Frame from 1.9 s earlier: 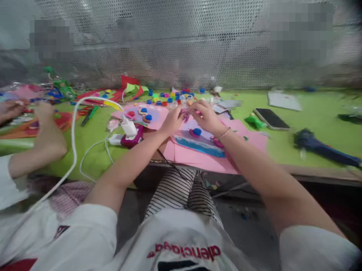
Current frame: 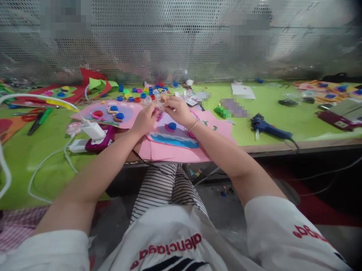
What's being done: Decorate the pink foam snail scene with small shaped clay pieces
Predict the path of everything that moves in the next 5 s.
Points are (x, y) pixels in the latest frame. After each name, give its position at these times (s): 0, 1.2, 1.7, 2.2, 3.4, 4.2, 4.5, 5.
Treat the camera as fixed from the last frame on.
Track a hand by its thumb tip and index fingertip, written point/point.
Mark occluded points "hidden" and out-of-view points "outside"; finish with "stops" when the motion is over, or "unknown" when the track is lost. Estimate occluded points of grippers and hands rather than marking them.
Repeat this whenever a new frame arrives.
small clear bag of magenta clay pieces: (159, 112) (144, 104) (146, 107) (148, 103) (154, 106) stops
left hand: (158, 112)/(159, 109) (144, 103)/(144, 103) (146, 108)/(147, 106) (151, 118)/(156, 113) (153, 119)/(154, 121) (157, 118)/(160, 116) stops
right hand: (164, 107)/(164, 111) (167, 101)/(169, 102) (166, 102)/(171, 104) (163, 109)/(167, 113) (161, 115)/(163, 118) (160, 106)/(163, 113) stops

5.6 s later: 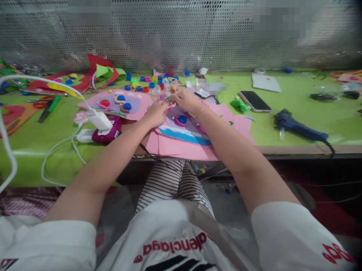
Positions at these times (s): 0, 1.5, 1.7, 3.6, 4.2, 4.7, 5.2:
left hand: (168, 110)/(171, 105) (167, 110)/(170, 108) (167, 111)/(171, 108) (160, 110)/(164, 104) (160, 110)/(161, 107) (166, 112)/(166, 108) (166, 112)/(166, 109)

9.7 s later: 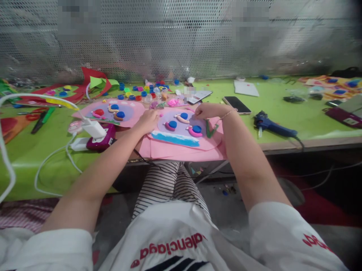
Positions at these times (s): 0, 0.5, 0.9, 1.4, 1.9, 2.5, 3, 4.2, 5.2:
small clear bag of orange clay pieces: (164, 96) (164, 96) (164, 96) (164, 96) hidden hidden hidden (171, 103) (167, 106)
left hand: (158, 115)/(161, 111) (159, 116)/(161, 113) (159, 116)/(161, 113) (158, 107)/(164, 102) (170, 101)/(171, 100) (168, 103)/(167, 101) unknown
right hand: (196, 120)/(201, 120) (192, 121)/(195, 123) (194, 119)/(198, 121) (193, 115)/(192, 115) (193, 113)/(192, 114) (194, 109)/(194, 111) (186, 105)/(186, 95) (182, 102)/(184, 100) (179, 111)/(177, 109)

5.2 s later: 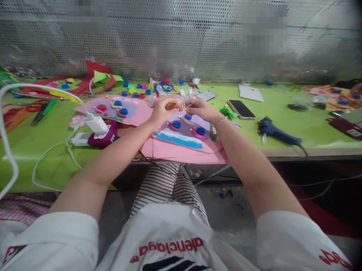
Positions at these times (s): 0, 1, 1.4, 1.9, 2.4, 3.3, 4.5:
right hand: (184, 111)/(181, 109) (181, 108)/(185, 112) (187, 104)/(188, 109) (184, 108)/(184, 109) (182, 110)/(185, 113) (182, 112)/(187, 114) (184, 105)/(182, 104)

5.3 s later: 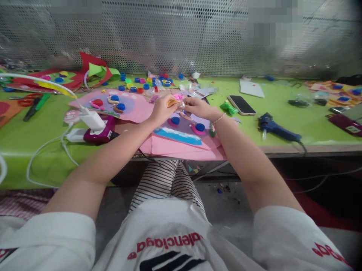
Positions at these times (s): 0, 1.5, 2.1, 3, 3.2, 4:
small clear bag of orange clay pieces: (173, 102) hidden (147, 96) stops
small orange clay piece: hidden hidden (183, 99) (176, 105) (176, 105) (183, 110)
right hand: (178, 109)/(184, 111) (193, 100)/(195, 100) (183, 99)/(183, 102) (178, 102)/(174, 106) (179, 102)/(175, 106) (181, 99)/(179, 109)

